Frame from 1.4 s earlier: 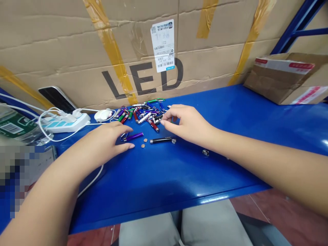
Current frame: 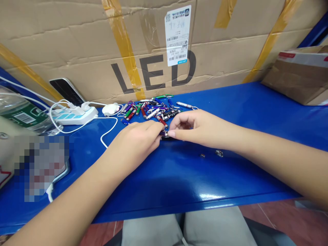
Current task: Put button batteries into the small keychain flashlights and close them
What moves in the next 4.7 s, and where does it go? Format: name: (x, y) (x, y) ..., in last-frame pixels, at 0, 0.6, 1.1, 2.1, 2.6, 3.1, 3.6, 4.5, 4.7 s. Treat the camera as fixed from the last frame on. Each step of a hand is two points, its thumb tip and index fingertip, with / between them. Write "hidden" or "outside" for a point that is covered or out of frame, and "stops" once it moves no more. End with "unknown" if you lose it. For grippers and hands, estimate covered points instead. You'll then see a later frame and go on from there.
purple keychain flashlight: (161, 134) (163, 134) (160, 133) (164, 137) (145, 119) (153, 125) (155, 128) (160, 134) (158, 133)
black keychain flashlight: (168, 138) (168, 138) (168, 138) (168, 138) (174, 138) (168, 146) (170, 146) (172, 139) (172, 139)
silver button battery: (202, 156) (202, 156) (192, 149) (168, 133) (146, 113) (155, 119) (157, 123) (163, 128) (161, 128)
left hand: (158, 134)/(161, 132) (158, 135)/(160, 133) (157, 135)/(159, 133) (162, 140)/(161, 139) (145, 126)/(146, 123) (151, 131)/(152, 129) (153, 134)/(155, 132) (158, 139)/(159, 137) (157, 138)/(158, 136)
right hand: (168, 133)/(171, 135) (172, 133)/(173, 127) (194, 151)/(195, 157) (170, 138)/(165, 130) (169, 145)/(162, 141) (168, 149)/(158, 148) (167, 147)/(158, 149) (173, 131)/(169, 124) (184, 138)/(184, 136)

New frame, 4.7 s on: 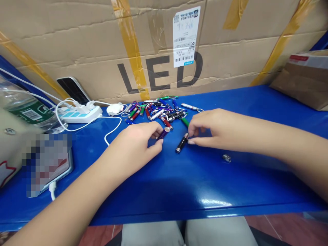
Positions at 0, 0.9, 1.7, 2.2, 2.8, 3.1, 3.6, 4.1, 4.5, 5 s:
purple keychain flashlight: (162, 135) (168, 137) (174, 130) (177, 134) (173, 119) (166, 124) (172, 134) (172, 132) (174, 130) (175, 130)
silver end cap: (189, 139) (179, 129) (182, 123) (188, 129) (185, 116) (180, 119) (184, 136) (185, 132) (186, 131) (188, 131)
left hand: (161, 140)/(162, 137) (166, 143)/(170, 142) (171, 136)/(176, 131) (173, 138)/(179, 134) (162, 127)/(170, 121) (166, 128)/(167, 120) (166, 135)/(174, 134) (168, 135)/(174, 133) (167, 134)/(174, 136) (168, 132)/(173, 130)
right hand: (189, 140)/(190, 138) (179, 129)/(181, 128) (183, 124)/(183, 124) (191, 130)/(188, 132) (181, 115)/(183, 120) (182, 122)/(187, 127) (182, 138)/(187, 148) (178, 136)/(192, 142) (179, 116)/(194, 149) (179, 114)/(196, 142)

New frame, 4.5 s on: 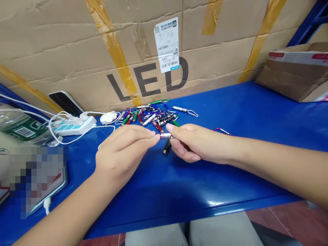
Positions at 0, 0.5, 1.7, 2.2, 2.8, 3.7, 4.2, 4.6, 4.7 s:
purple keychain flashlight: (160, 136) (162, 136) (166, 137) (159, 142) (151, 142) (154, 144) (157, 146) (154, 143) (152, 144)
silver end cap: (171, 136) (174, 136) (172, 136) (172, 135) (168, 136) (171, 139) (168, 143) (167, 139) (168, 139)
left hand: (154, 141)/(160, 142) (156, 139)/(161, 135) (159, 143)/(168, 135) (167, 143)/(172, 134) (164, 138)/(166, 137) (167, 144)/(171, 142) (164, 147)/(169, 143) (163, 143)/(168, 139) (165, 143)/(169, 141)
right hand: (163, 123)/(181, 153) (164, 120)/(183, 146) (173, 135)/(181, 142) (167, 129)/(181, 149) (164, 142)/(176, 143) (173, 139)/(179, 139) (167, 145)/(178, 153) (164, 142)/(175, 149) (169, 142)/(176, 143)

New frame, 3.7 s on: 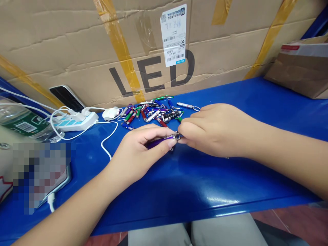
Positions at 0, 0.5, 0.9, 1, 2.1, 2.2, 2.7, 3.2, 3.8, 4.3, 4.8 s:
purple keychain flashlight: (160, 141) (164, 143) (160, 139) (158, 140) (160, 139) (161, 138) (161, 136) (160, 135) (156, 132) (158, 133) (156, 136)
silver end cap: (177, 136) (174, 140) (174, 135) (175, 136) (176, 135) (176, 135) (176, 134) (177, 133) (178, 135) (187, 138) (187, 138)
left hand: (175, 140)/(178, 139) (172, 144)/(177, 139) (170, 139)/(176, 136) (173, 139)/(177, 138) (174, 139)/(176, 135) (174, 139)/(176, 134) (174, 140)/(175, 132) (168, 139)/(167, 132) (163, 135)/(161, 130) (165, 138)/(163, 129) (163, 138)/(165, 134)
right hand: (181, 136)/(185, 136) (174, 142)/(186, 150) (172, 138)/(182, 146) (176, 139)/(183, 140) (172, 127)/(184, 142) (173, 127)/(185, 142) (175, 127)/(189, 137) (176, 129)/(187, 136) (177, 133)/(185, 138) (185, 131)/(195, 137) (198, 128)/(211, 131)

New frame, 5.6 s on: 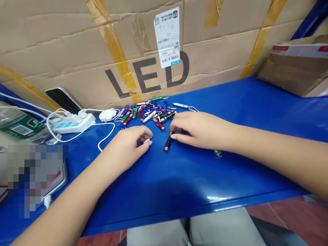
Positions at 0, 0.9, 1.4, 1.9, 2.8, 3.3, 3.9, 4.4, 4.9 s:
purple keychain flashlight: (143, 142) (147, 136) (151, 134) (152, 135) (155, 142) (155, 142) (149, 138) (151, 140) (148, 138)
silver end cap with key ring: (218, 154) (218, 154) (216, 152) (203, 146) (170, 135) (170, 138) (165, 134) (168, 137) (165, 135)
left hand: (151, 141)/(153, 139) (152, 134)/(154, 128) (160, 137)/(159, 124) (161, 138)/(158, 131) (168, 143)/(168, 135) (170, 144)/(170, 138) (165, 135)/(162, 133) (167, 139)/(166, 135) (163, 137)/(164, 133)
right hand: (173, 136)/(173, 135) (192, 114)/(194, 115) (212, 155)/(228, 149) (206, 150)/(204, 149) (177, 135)/(169, 135) (175, 138)/(161, 136) (168, 137)/(164, 131) (173, 134)/(175, 142) (167, 140)/(168, 140)

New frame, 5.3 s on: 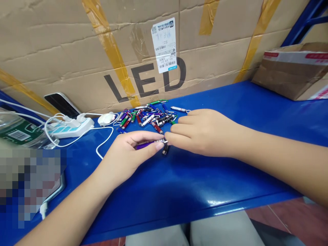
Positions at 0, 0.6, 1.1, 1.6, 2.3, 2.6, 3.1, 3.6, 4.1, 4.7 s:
purple keychain flashlight: (148, 144) (147, 142) (150, 144) (147, 141) (154, 143) (146, 143) (152, 145) (149, 146) (150, 147) (146, 141)
silver end cap with key ring: (165, 141) (163, 138) (165, 141) (163, 137) (165, 140) (162, 139) (165, 143) (166, 143) (166, 144) (159, 136)
left hand: (164, 144)/(164, 138) (160, 142)/(163, 136) (163, 145)/(166, 139) (163, 140)/(162, 134) (162, 144)/(165, 141) (163, 142)/(161, 137) (161, 146)/(164, 141) (165, 146)/(164, 139) (164, 147)/(166, 142) (161, 139)/(159, 130)
right hand: (172, 136)/(175, 142) (165, 140)/(170, 146) (167, 142)/(175, 150) (166, 142)/(173, 143) (162, 134)/(169, 153) (167, 142)/(171, 142) (163, 138)/(170, 153) (169, 145)/(176, 147) (164, 139)/(181, 160) (193, 106)/(204, 110)

